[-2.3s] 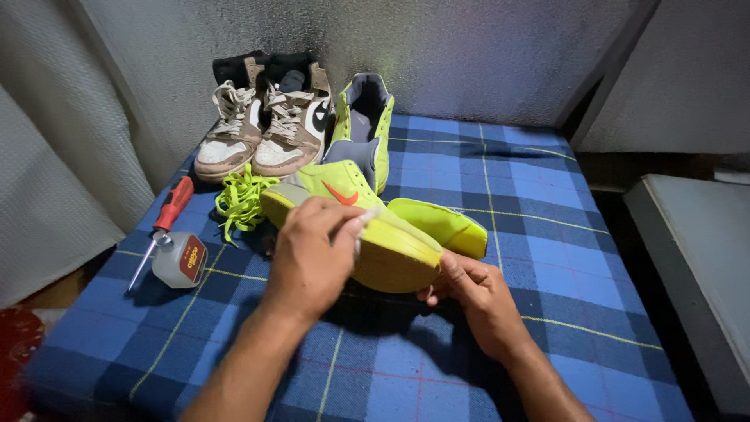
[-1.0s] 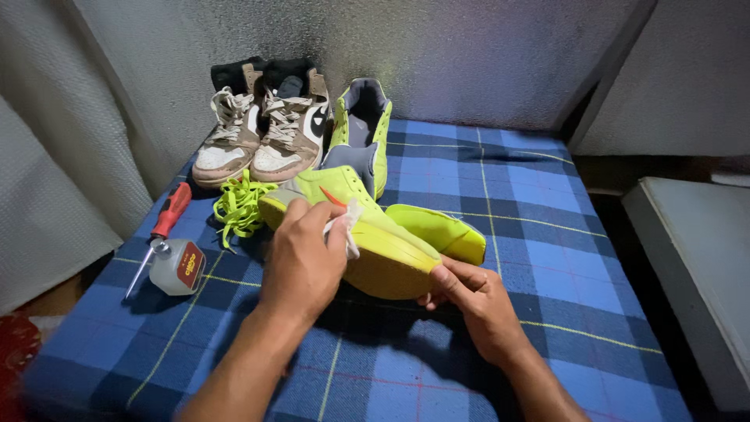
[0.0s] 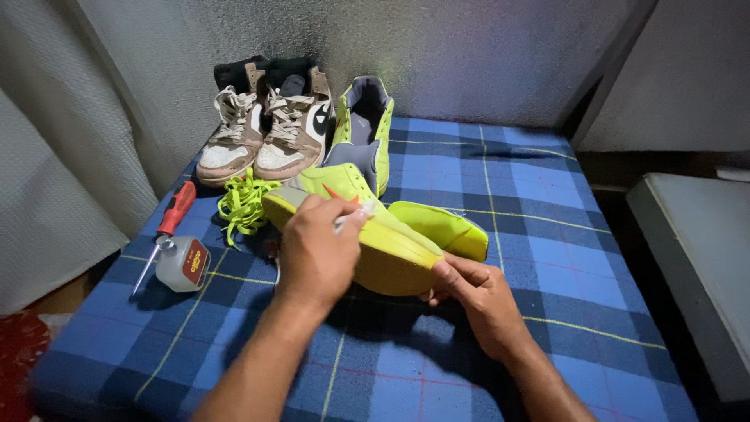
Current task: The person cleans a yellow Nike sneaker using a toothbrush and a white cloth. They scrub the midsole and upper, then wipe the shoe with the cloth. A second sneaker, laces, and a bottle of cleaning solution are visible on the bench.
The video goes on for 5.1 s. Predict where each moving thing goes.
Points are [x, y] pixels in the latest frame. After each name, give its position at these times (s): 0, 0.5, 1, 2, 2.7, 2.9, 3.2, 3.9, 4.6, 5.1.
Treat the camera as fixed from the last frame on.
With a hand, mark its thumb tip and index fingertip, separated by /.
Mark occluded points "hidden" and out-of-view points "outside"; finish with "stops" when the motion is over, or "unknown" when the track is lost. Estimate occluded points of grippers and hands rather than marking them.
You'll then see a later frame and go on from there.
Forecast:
neon yellow Nike sneaker with orange swoosh: [361, 231] [344, 222] [358, 227] [397, 243] [392, 241] [392, 242] [395, 247] stops
small white cloth: [359, 213] [428, 241] [322, 211] [371, 232] [479, 248] [504, 253] [446, 243] [364, 236] [358, 237] [325, 225]
neon yellow insole: [444, 229] [444, 229] [444, 229] [489, 217] [484, 225] stops
left hand: [362, 213]/[356, 211] [418, 244]/[418, 237] [318, 214]/[317, 206] [357, 237]/[369, 226] [473, 260]/[466, 252] [502, 266]/[488, 253] [433, 241]/[430, 242] [357, 240]/[355, 230] [354, 237]/[349, 236] [322, 221]/[306, 224]
right hand: [439, 263]/[419, 263] [441, 267]/[422, 259] [419, 275]/[420, 242] [480, 240]/[491, 224] [490, 252]/[493, 243] [512, 255]/[493, 243] [507, 253]/[493, 246] [497, 252]/[493, 243] [477, 252]/[492, 241] [478, 251]/[493, 242]

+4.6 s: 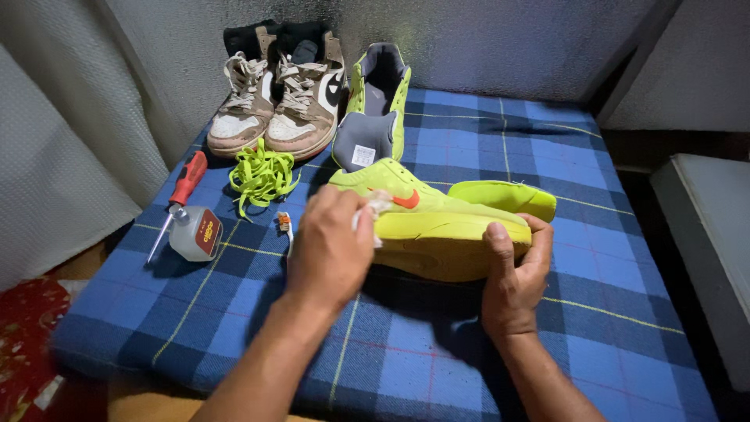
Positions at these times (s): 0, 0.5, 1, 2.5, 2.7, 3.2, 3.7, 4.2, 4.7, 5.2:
small white cloth: [374, 210] [339, 197] [403, 205] [351, 207] [324, 204] [321, 197] [424, 209] [324, 198] hidden hidden
left hand: [370, 210]/[364, 208] [336, 193]/[320, 196] [408, 212]/[394, 210] [351, 205]/[335, 203] [325, 198]/[310, 202] [319, 194]/[306, 202] [430, 212]/[415, 210] [327, 200]/[314, 200] [373, 208]/[348, 181] [514, 246]/[480, 192]

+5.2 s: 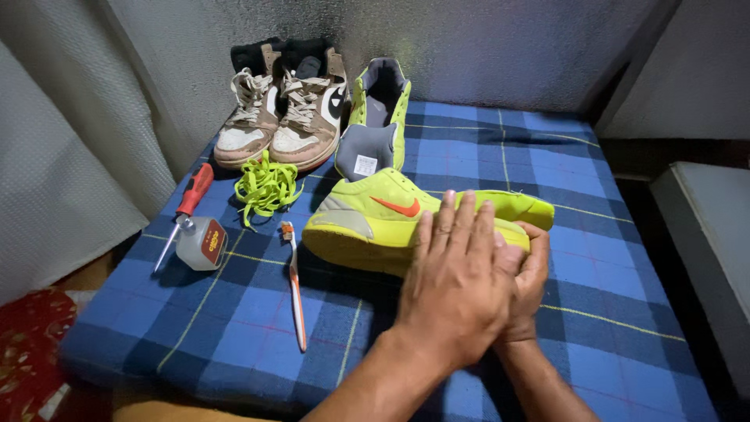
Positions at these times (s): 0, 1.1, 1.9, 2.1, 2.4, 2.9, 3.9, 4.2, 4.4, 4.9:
small white cloth: hidden [359, 210] [461, 217] [442, 212] [380, 212] [412, 215] [392, 216] [331, 201] [333, 202] [404, 214]
left hand: [510, 252]/[477, 200] [380, 212]/[346, 204] [464, 232]/[460, 218] [430, 227]/[439, 216] [358, 217]/[372, 208] [401, 223]/[408, 212] [378, 221]/[388, 216] [326, 212]/[328, 205] [326, 212]/[328, 207] [400, 218]/[404, 212]
right hand: [494, 235]/[509, 226] [491, 238]/[506, 228] [493, 236]/[507, 225] [492, 236]/[507, 226] [491, 235]/[506, 226] [492, 235]/[507, 225] [511, 238]/[506, 228] stops

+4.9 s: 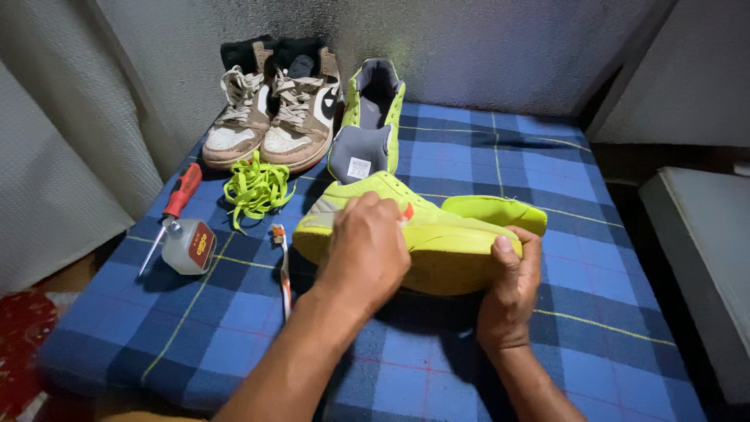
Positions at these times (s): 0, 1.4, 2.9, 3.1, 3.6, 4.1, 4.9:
small white cloth: [401, 218] [313, 208] [312, 213] [321, 206] [449, 214] [366, 219] [383, 219]
left hand: [396, 222]/[401, 216] [305, 203]/[301, 205] [312, 220]/[305, 219] [334, 229]/[323, 200] [468, 262]/[469, 219] [357, 242]/[368, 215] [404, 254]/[391, 215]
right hand: [507, 242]/[501, 231] [495, 239]/[500, 230] [492, 240]/[500, 232] [493, 241]/[501, 231] [495, 243]/[501, 234] [491, 246]/[504, 225] [458, 259]/[518, 234]

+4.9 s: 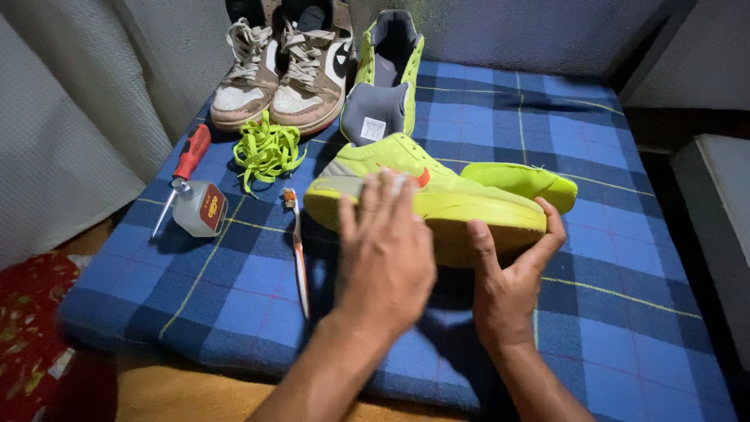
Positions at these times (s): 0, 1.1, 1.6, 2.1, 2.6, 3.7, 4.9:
small white cloth: [396, 181] [389, 182] [363, 182] [343, 168] [437, 186] [356, 180] [322, 170]
left hand: [418, 217]/[404, 176] [401, 220]/[397, 181] [354, 203]/[360, 172] [355, 197]/[345, 163] [431, 219]/[439, 187] [347, 180]/[351, 163] [324, 175]/[319, 168]
right hand: [475, 224]/[541, 199] [494, 223]/[532, 202] [494, 222]/[531, 203] [503, 222]/[528, 206] [513, 221]/[529, 206] stops

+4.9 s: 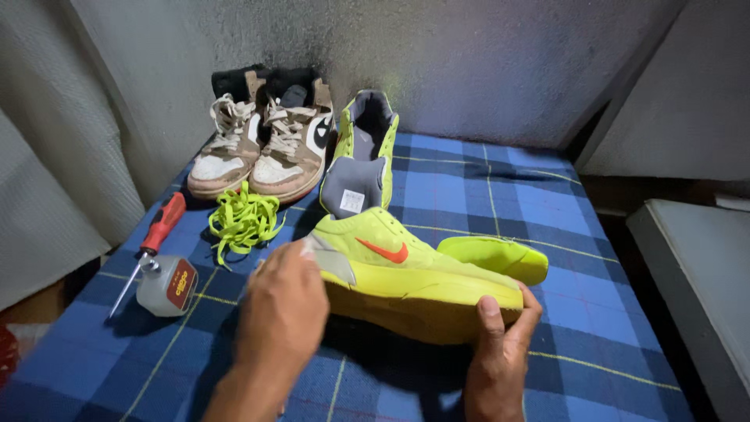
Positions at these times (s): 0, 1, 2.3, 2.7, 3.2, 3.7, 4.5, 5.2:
small white cloth: [307, 249] [298, 249] [342, 249] [393, 256] [315, 253] [404, 249] [348, 260] [318, 250]
left hand: [309, 255]/[304, 245] [295, 255]/[295, 263] [377, 289]/[369, 253] [401, 301]/[409, 263] [303, 264]/[312, 246] [431, 299]/[426, 250] [332, 285]/[351, 250] [325, 269]/[319, 244]

